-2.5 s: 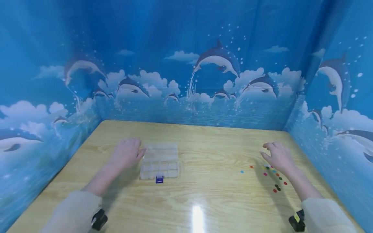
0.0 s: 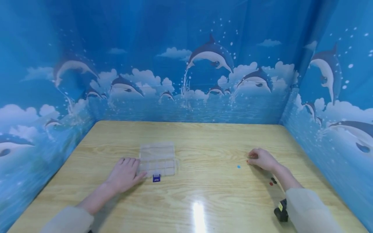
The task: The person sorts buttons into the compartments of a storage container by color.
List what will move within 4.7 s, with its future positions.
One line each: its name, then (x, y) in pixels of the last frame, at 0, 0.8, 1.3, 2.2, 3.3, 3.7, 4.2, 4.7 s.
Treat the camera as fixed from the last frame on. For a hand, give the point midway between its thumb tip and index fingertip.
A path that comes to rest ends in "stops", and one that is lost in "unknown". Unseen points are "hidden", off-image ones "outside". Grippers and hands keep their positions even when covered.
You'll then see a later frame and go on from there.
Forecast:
orange button: (248, 162) (247, 161) (247, 160) (244, 155) (223, 146) (212, 144) (202, 144) (194, 144)
right hand: (248, 159) (247, 160) (248, 162) (245, 155) (223, 147) (213, 145) (201, 145) (194, 144)

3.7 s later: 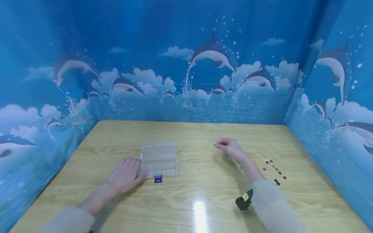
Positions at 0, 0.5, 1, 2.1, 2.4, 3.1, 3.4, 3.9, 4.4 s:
orange button: (214, 145) (204, 145) (196, 144) (174, 152) (173, 155) (171, 162) stops
right hand: (215, 146) (204, 145) (196, 145) (174, 152) (173, 155) (172, 159) (177, 154) (192, 147) (209, 144)

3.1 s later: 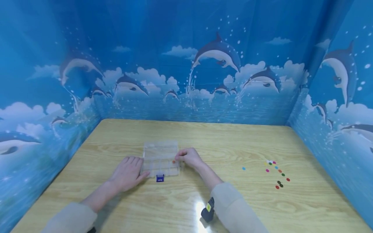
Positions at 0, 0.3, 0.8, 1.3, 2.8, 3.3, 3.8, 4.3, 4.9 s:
right hand: (174, 158) (179, 154) (194, 147) (212, 145) (272, 149) (283, 157) (282, 165) (281, 168) (281, 170)

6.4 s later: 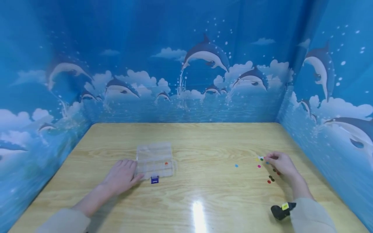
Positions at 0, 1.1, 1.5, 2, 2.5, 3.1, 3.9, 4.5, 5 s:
orange button: (265, 159) (235, 148) (223, 145) (205, 147) (192, 151) (182, 153) (170, 158) (169, 160) (170, 163)
right hand: (264, 158) (236, 147) (224, 145) (205, 147) (192, 150) (182, 153) (170, 157) (168, 159) (174, 152)

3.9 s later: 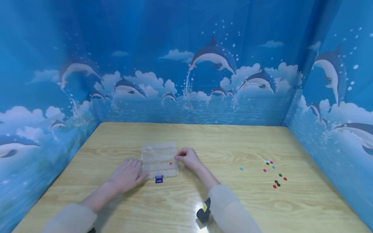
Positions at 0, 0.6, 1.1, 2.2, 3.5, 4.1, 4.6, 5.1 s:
right hand: (175, 158) (173, 159) (179, 153) (227, 139) (274, 152) (273, 159) (272, 161) (271, 162)

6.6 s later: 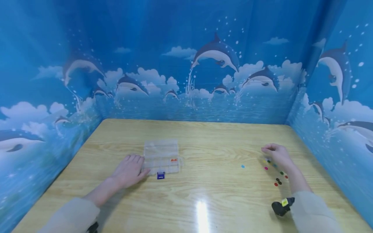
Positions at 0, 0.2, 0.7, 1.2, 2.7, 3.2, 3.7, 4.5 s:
pink button: (262, 150) (256, 147) (239, 145) (225, 144) (186, 148) (174, 151) (163, 153) (152, 151)
right hand: (261, 148) (256, 146) (239, 144) (225, 144) (186, 148) (174, 151) (162, 152) (151, 151)

